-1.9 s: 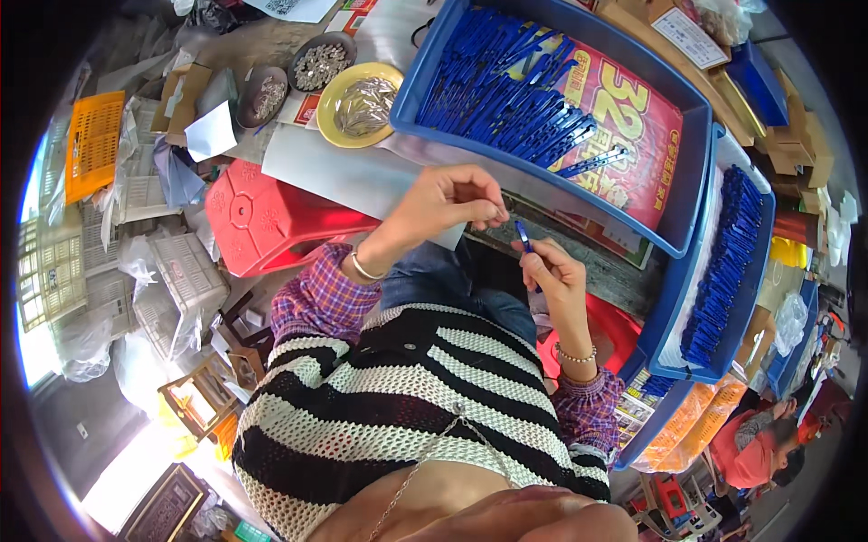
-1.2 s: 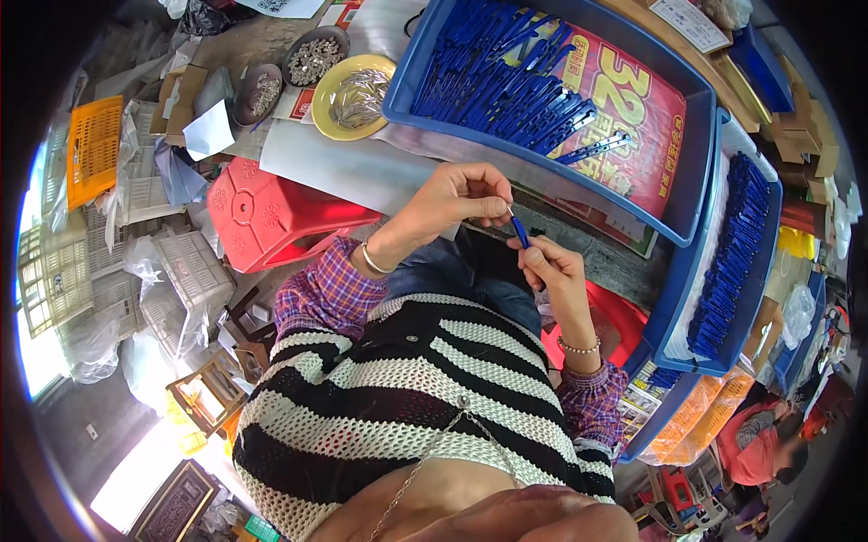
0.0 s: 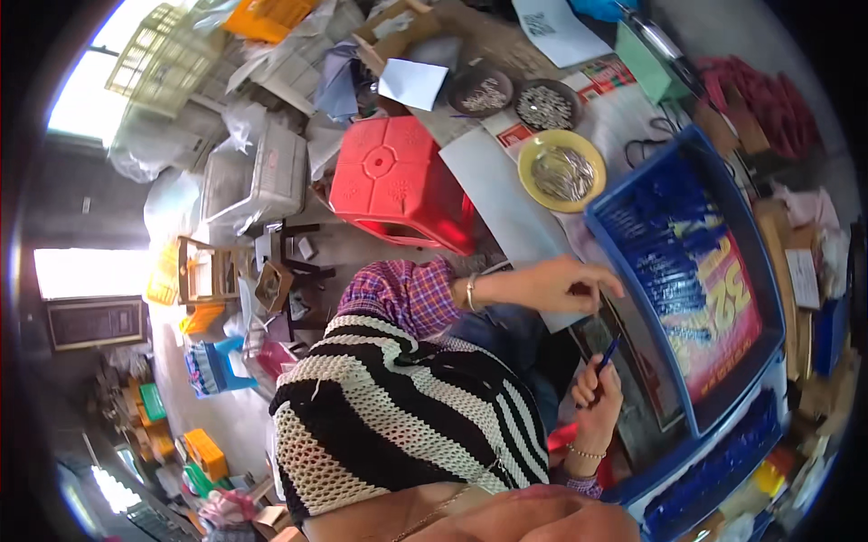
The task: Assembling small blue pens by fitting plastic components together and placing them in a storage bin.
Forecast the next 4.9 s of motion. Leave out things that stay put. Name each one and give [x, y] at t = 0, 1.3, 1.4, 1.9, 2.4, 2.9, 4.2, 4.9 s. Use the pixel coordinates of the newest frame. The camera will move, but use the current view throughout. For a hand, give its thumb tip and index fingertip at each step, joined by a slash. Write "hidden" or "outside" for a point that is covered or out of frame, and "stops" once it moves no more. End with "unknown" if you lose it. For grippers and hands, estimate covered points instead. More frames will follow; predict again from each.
blue plastic pen: [606, 356] [594, 351] [591, 343] [600, 349] [591, 353] [590, 353] [601, 355] [537, 245]
left hand: [590, 302]/[613, 291] [481, 94]/[483, 89] [476, 94]/[477, 88] [565, 182]/[570, 182] [592, 340]/[593, 343] [587, 339]/[588, 342] [578, 344]/[598, 346] [530, 242]/[539, 242]
right hand: [609, 363]/[594, 358] [597, 356]/[579, 348] [592, 354]/[575, 345] [597, 363]/[604, 348] [599, 369]/[610, 360] [597, 370]/[608, 362] [604, 361]/[614, 353] [602, 221]/[596, 205]

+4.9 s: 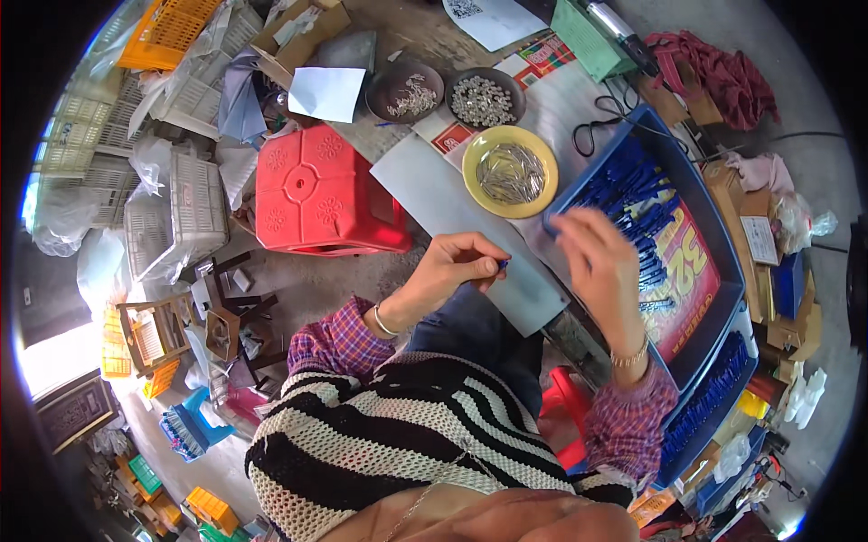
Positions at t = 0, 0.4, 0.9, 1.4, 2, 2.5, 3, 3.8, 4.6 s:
blue plastic pen: [502, 266] [500, 268] [503, 269] [520, 280] [542, 295] [587, 342] [589, 342] [585, 334] [580, 337]
left hand: [495, 264]/[502, 261] [492, 268]/[499, 266] [496, 267]/[504, 265] [478, 251]/[482, 245] [552, 277]/[559, 269] [588, 340]/[592, 331] [580, 337]/[588, 330] [574, 330]/[585, 327] [572, 334]/[579, 331]
right hand: [570, 235]/[562, 220] [529, 125]/[520, 122] [526, 121]/[515, 122] [494, 125]/[512, 118] [626, 308]/[630, 303] [599, 368]/[602, 361] [597, 355]/[599, 344] [595, 343]/[595, 330] [586, 347]/[590, 337]

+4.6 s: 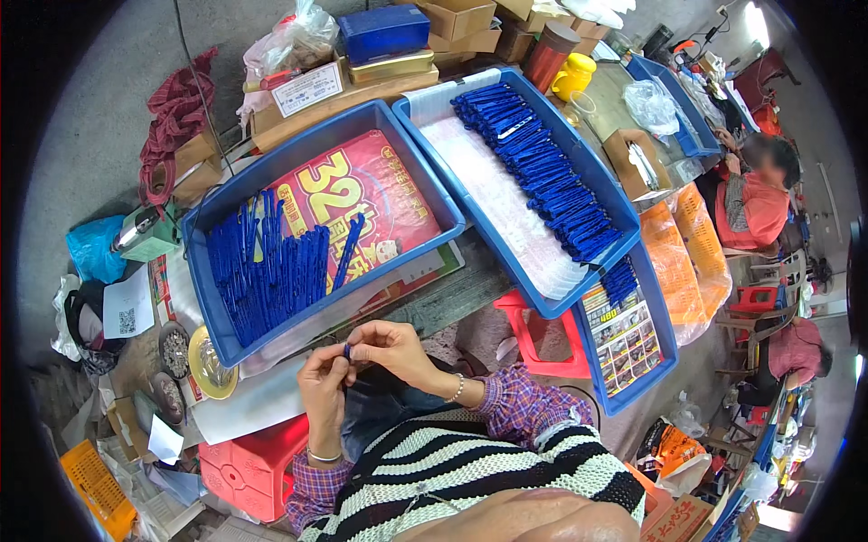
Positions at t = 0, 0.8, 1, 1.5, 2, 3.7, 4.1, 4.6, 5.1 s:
blue plastic pen: [347, 351] [351, 351] [352, 351] [356, 350] [359, 345] [358, 344] [360, 346] [362, 348] [285, 394]
left hand: [344, 357]/[344, 348] [347, 359]/[346, 351] [347, 359]/[346, 350] [354, 359]/[353, 350] [355, 357]/[356, 345] [353, 356]/[354, 345] [355, 357]/[357, 347] [357, 358]/[358, 347] [283, 398]/[283, 390]
right hand: [356, 350]/[350, 340] [358, 348]/[350, 338] [358, 350]/[350, 337] [365, 346]/[357, 335] [367, 345]/[356, 330] [365, 344]/[355, 326] [365, 341]/[362, 330] [370, 340]/[371, 340] [372, 335]/[372, 340]

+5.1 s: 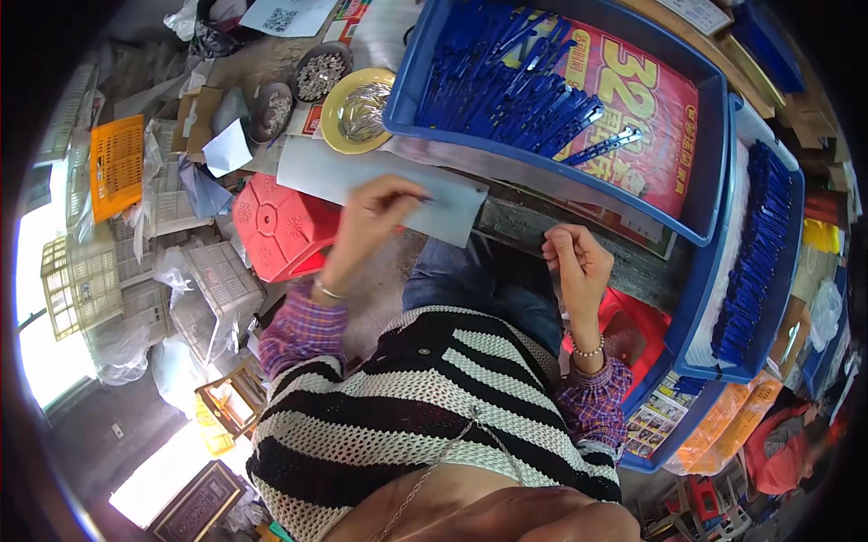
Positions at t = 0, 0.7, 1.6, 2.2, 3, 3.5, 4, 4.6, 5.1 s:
blue plastic pen: [418, 199] [394, 182] [533, 236] [544, 243] [601, 335] [685, 395] [671, 390] hidden hidden
left hand: [412, 201]/[420, 195] [451, 187]/[453, 183] [519, 236]/[529, 230] [525, 241]/[539, 235] [534, 290]/[555, 279] [523, 276]/[535, 270] [523, 274]/[530, 269] [526, 280]/[534, 275] [487, 304]/[497, 298]
right hand: [559, 231]/[550, 233] [551, 224]/[546, 220] [535, 242]/[542, 234] [545, 250]/[547, 236] [602, 345]/[601, 336] [680, 398]/[680, 387] [682, 386]/[685, 386] [689, 390]/[687, 393] [686, 397]/[688, 390]

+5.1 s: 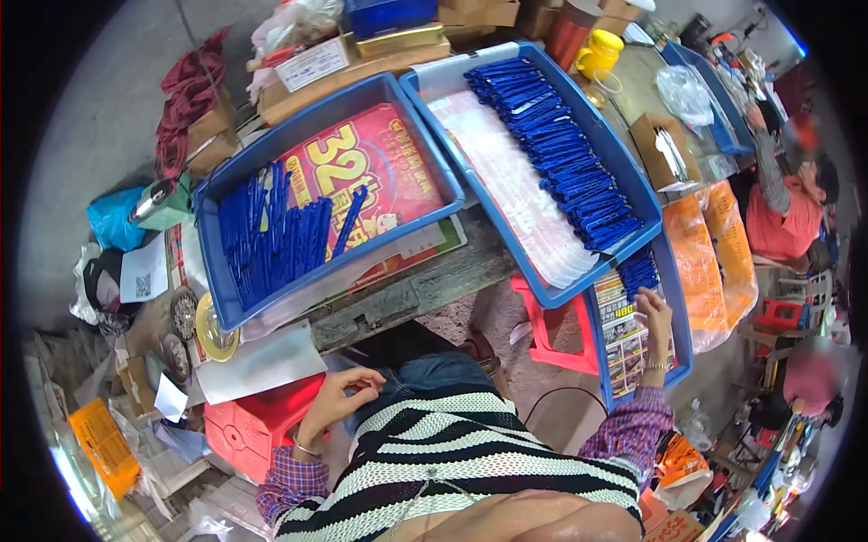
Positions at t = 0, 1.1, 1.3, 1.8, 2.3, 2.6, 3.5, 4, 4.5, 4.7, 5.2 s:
left hand: [375, 394]/[381, 384] outside outside outside outside/[315, 536] [347, 490]/[361, 465] [356, 490]/[366, 450] [369, 476]/[367, 450] [363, 454]/[361, 441] [310, 415]/[308, 405] [253, 369]/[249, 360]
right hand: [642, 298]/[639, 291] outside outside outside [524, 457]/[504, 448] [544, 448]/[522, 445] [495, 400]/[487, 398] [390, 390]/[383, 386] [364, 358]/[352, 355] [382, 307]/[368, 303] [375, 213]/[360, 205]

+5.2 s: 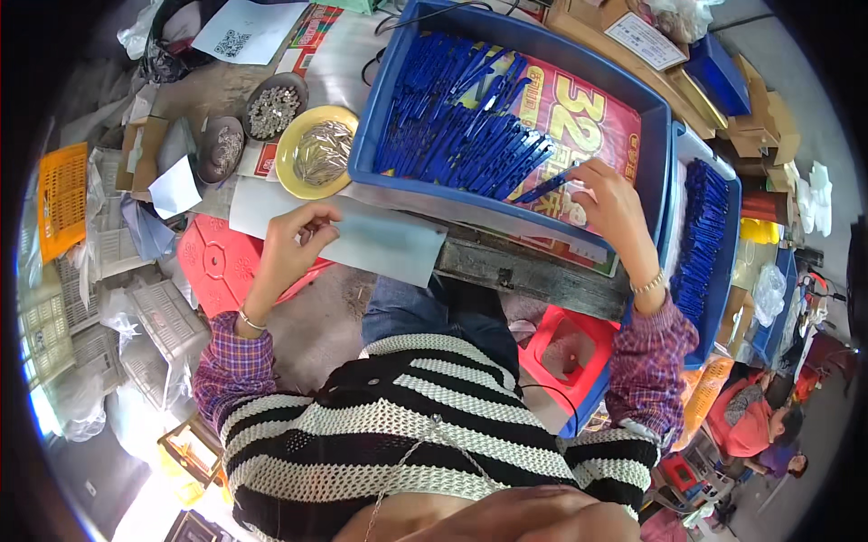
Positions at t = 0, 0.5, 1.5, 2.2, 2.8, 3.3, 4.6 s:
blue plastic pen: hidden hidden [546, 152] [523, 211] [466, 282] [473, 302] [473, 301]
left hand: [330, 231]/[331, 218] [346, 234]/[348, 223] [352, 241]/[352, 240] [370, 249]/[384, 243] [365, 262]/[374, 264] [333, 224]/[335, 219] [324, 158]/[325, 145]
right hand: [580, 196]/[576, 179] [564, 196]/[563, 185] [553, 171]/[551, 153] [544, 239]/[536, 218] [485, 298]/[471, 287] [487, 316]/[472, 308] [478, 313]/[468, 307]

